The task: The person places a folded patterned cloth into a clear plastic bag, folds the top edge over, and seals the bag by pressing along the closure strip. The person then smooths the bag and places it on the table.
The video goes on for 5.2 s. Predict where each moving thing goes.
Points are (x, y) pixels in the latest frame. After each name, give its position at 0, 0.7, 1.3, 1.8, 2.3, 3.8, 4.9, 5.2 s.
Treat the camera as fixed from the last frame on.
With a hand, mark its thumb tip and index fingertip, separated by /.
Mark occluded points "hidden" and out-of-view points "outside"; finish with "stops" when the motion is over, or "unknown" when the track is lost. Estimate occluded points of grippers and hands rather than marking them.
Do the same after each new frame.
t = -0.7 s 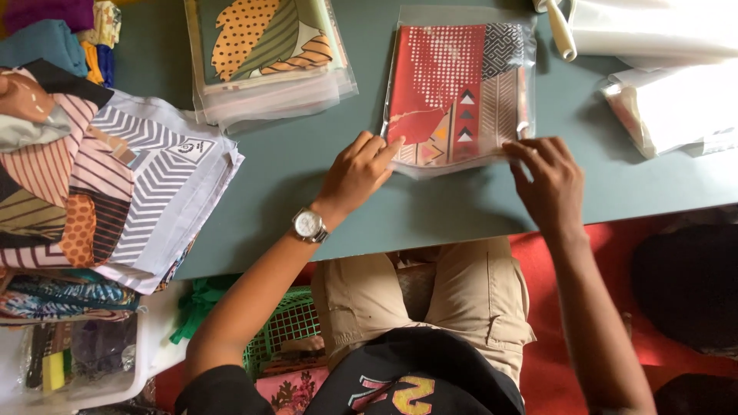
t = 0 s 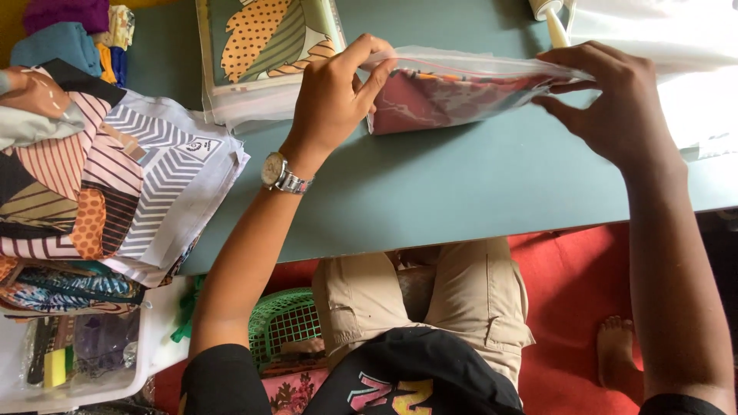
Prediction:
clear plastic bag with red patterned cloth: (464, 92) (446, 154) (448, 153) (447, 149) (445, 149) (445, 153) (432, 162) (437, 172)
left hand: (393, 61)/(388, 65) (398, 244)/(395, 227) (375, 108)/(365, 102) (393, 78)/(392, 76) (383, 76)/(385, 76) (412, 264)/(430, 198) (374, 207)/(385, 195) (366, 234)/(371, 222)
right hand: (532, 101)/(538, 60) (514, 238)/(499, 206) (472, 198)/(475, 155) (474, 194)/(479, 155) (477, 190)/(478, 162) (559, 201)/(529, 172) (506, 249)/(480, 231) (499, 250)/(494, 225)

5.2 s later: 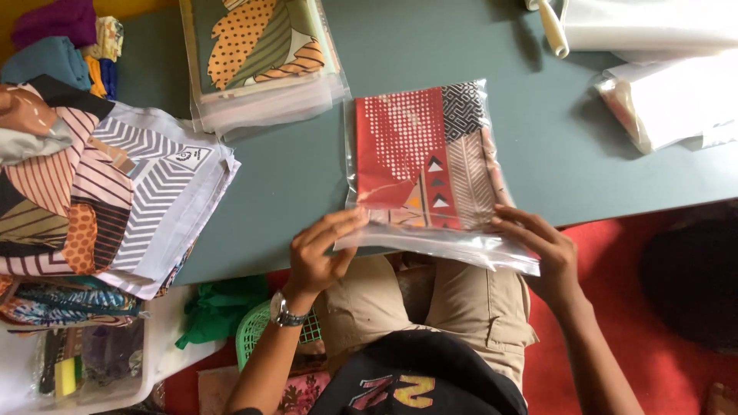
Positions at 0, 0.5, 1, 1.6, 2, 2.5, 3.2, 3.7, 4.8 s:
clear plastic bag with red patterned cloth: (429, 171) (414, 160) (410, 163) (409, 143) (412, 145) (410, 145) (407, 145) (412, 146) (430, 146)
left hand: (359, 237)/(363, 225) (379, 261)/(381, 239) (432, 252)/(442, 245) (453, 240)/(459, 232) (454, 233)/(455, 230) (453, 230)/(455, 232) (439, 233)/(438, 233) (428, 234)/(430, 233) (375, 253)/(375, 245)
right hand: (496, 249)/(490, 224) (493, 235)/(472, 222) (468, 250)/(460, 249) (463, 238)/(461, 243) (474, 227)/(469, 221) (473, 229)/(468, 234) (467, 239)/(472, 233) (463, 233)/(465, 237) (499, 214)/(500, 216)

